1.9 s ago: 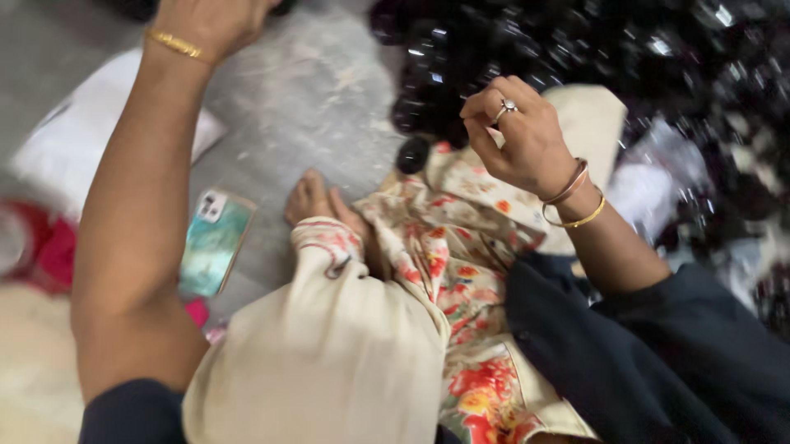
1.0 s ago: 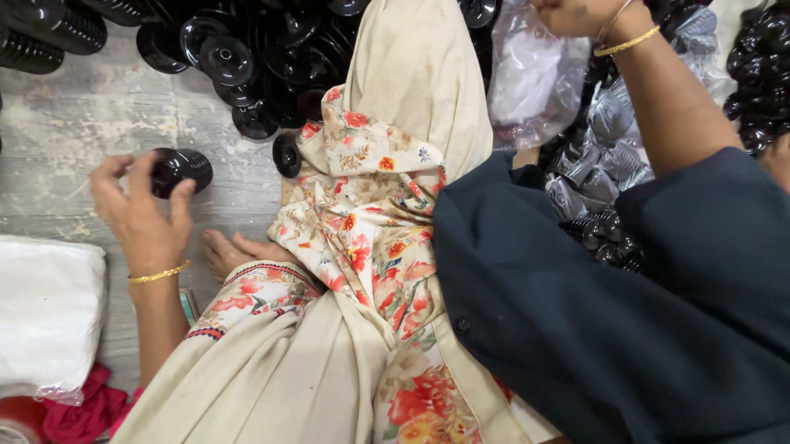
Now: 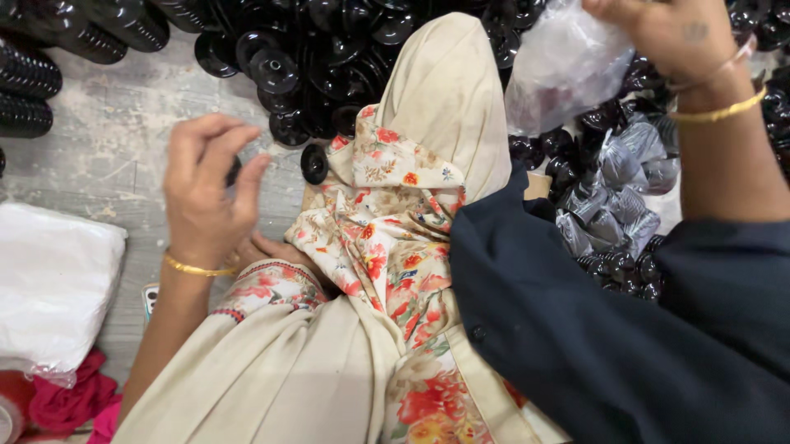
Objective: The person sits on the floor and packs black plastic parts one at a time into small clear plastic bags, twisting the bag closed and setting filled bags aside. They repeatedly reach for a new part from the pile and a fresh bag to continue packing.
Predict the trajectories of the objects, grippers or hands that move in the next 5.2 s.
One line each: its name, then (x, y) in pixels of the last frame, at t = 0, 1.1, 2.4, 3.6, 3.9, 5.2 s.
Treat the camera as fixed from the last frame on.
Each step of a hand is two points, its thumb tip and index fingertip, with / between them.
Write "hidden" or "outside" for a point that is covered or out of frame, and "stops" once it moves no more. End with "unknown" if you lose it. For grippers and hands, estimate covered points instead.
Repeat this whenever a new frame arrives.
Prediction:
large clear bag with packing supplies: hidden (441, 166) (580, 164) (448, 149) stops
bunch of small clear plastic bags: hidden (384, 107) (334, 90) (301, 151) (304, 174) (361, 185)
left hand: (267, 153)/(256, 129) (355, 128)/(360, 120) (315, 119)/(318, 91) (245, 116)/(253, 126) (263, 128)/(254, 135) (241, 188)/(228, 178)

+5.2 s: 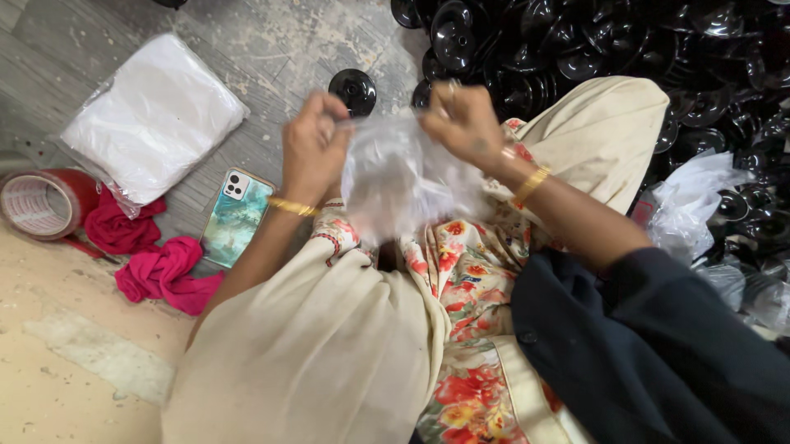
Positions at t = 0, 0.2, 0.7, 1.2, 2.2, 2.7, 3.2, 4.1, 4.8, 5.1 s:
stack of black plastic discs: (352, 94) (352, 94) (355, 111) (365, 111) hidden hidden (393, 118) (394, 102) (403, 101) (396, 115)
bunch of small clear plastic bags: (447, 183) (437, 143) (443, 151) (505, 20) (489, 181) (473, 185) (481, 185) (478, 179) (487, 173) (458, 185)
small clear plastic bag: (385, 173) (366, 127) (369, 129) (381, 114) hidden hidden (419, 110) (423, 93) (424, 97) (421, 107)
left hand: (344, 128)/(339, 113) (323, 79)/(316, 69) (332, 81)/(338, 85) (355, 126)/(351, 112) (419, 137)/(428, 129) (408, 141)/(422, 122) (396, 115)/(417, 105) (407, 123)/(420, 98) (433, 156)/(438, 143) (419, 107)/(418, 102)
right hand: (423, 117)/(442, 122) (371, 63)/(387, 59) (373, 97)/(372, 73) (425, 109)/(432, 100) (430, 90)/(426, 98) (426, 108)/(414, 111) (433, 117)/(439, 116) (442, 107)/(433, 77) (450, 91)/(452, 89) (440, 115)/(440, 109)

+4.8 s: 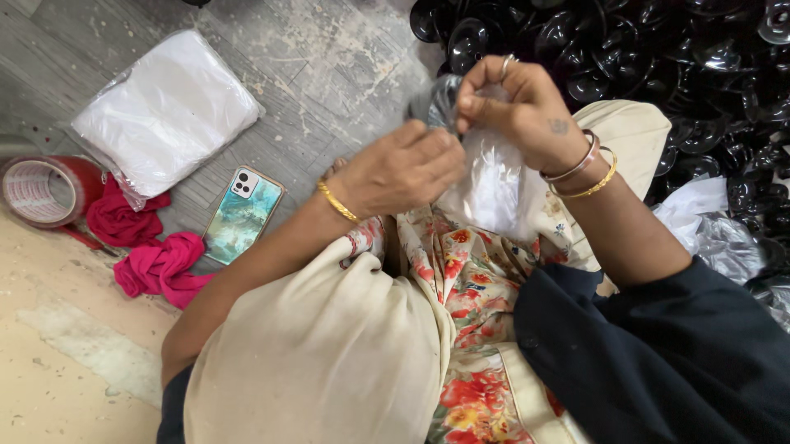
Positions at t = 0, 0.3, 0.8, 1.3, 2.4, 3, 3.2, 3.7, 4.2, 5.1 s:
stack of black plastic discs: (437, 106) (435, 117) (438, 122) (430, 95) (402, 118) hidden hidden hidden hidden hidden
bunch of small clear plastic bags: (494, 185) (466, 195) (499, 189) (521, 69) (471, 161) (484, 201) (486, 195) (486, 197) (447, 165) (412, 163)
small clear plastic bag: (437, 109) (435, 117) (438, 122) (433, 95) (400, 115) hidden hidden hidden hidden hidden
left hand: (442, 165)/(448, 153) (433, 117)/(433, 112) (432, 141)/(448, 119) (436, 142)/(445, 126) (373, 112)/(369, 111) (252, 174)/(220, 107) (443, 373)/(530, 332) (280, 328)/(324, 307) unknown
right hand: (463, 104)/(465, 102) (451, 126)/(452, 120) (461, 126)/(456, 105) (457, 112)/(467, 96) (487, 78)/(488, 77) (474, 131)/(476, 136) (483, 116)/(487, 130) (478, 131)/(476, 123) (454, 103)/(460, 97) (438, 68)/(429, 96)

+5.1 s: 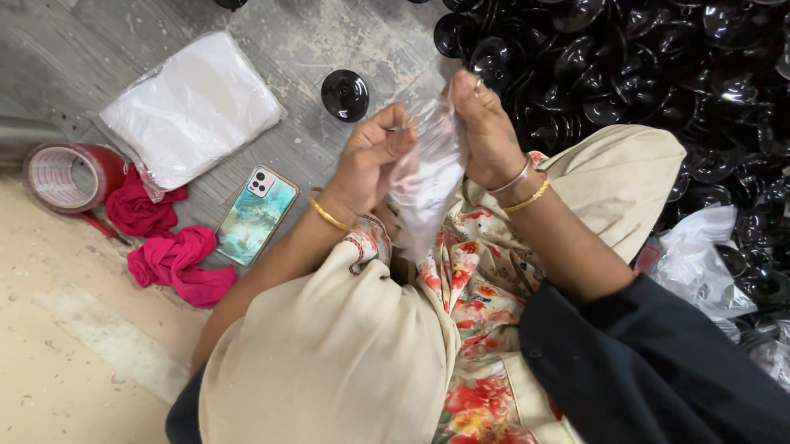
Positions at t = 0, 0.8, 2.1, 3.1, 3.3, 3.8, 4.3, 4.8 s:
stack of black plastic discs: (344, 95) (344, 95) (388, 98) (431, 115) (447, 87) (427, 132) (430, 88) (425, 103)
bunch of small clear plastic bags: (426, 173) (421, 153) (556, 57) (460, 188) (492, 138) (462, 181) (531, 112) (451, 168)
small clear plastic bag: hidden (359, 108) (388, 98) (430, 116) (445, 89) (427, 132) (433, 95) (426, 109)
left hand: (407, 128)/(406, 128) (319, 71)/(312, 71) (351, 103)/(357, 83) (427, 138)/(437, 117) (415, 116)/(431, 93) (415, 129)/(428, 104) (425, 130)/(432, 115) (414, 120)/(416, 106)
right hand: (457, 83)/(446, 109) (367, 66)/(383, 59) (445, 82)/(416, 58) (441, 115)/(439, 123) (439, 125)/(439, 127) (441, 133)/(445, 117) (447, 115)/(449, 94) (447, 121)/(460, 100)

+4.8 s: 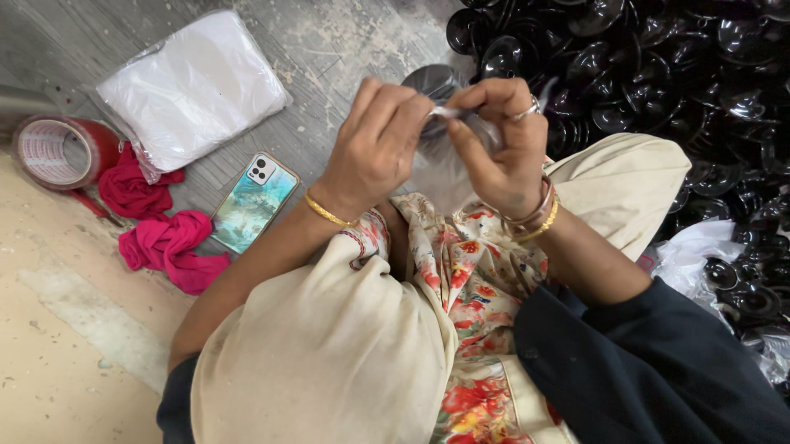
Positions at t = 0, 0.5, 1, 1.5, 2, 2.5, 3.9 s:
stack of black plastic discs: (434, 99) (431, 107) (425, 120) (436, 103) (426, 122) (422, 160) (427, 127)
bunch of small clear plastic bags: (457, 166) (459, 201) (451, 197) (450, 157) (470, 199) (449, 201) (446, 208)
small clear plastic bag: (436, 105) (431, 113) (427, 123) (437, 107) (428, 123) (422, 158) (428, 127)
left hand: (422, 116)/(427, 101) (421, 135)/(420, 126) (419, 122)/(421, 108) (402, 136)/(425, 116) (434, 165)/(447, 148) (425, 127)/(426, 124) (428, 150)/(438, 129)
right hand: (456, 119)/(471, 98) (441, 136)/(433, 113) (449, 123)/(450, 96) (476, 99)/(478, 104) (448, 116)/(456, 120) (438, 130)/(448, 118) (454, 127)/(458, 127)

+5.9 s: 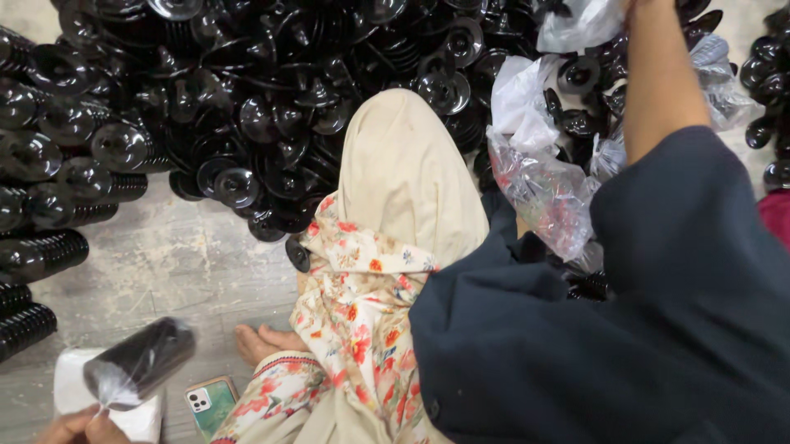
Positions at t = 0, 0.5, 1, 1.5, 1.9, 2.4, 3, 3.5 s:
bunch of small clear plastic bags: hidden hidden outside (359, 54) (196, 231) (212, 306) (217, 315) (222, 320)

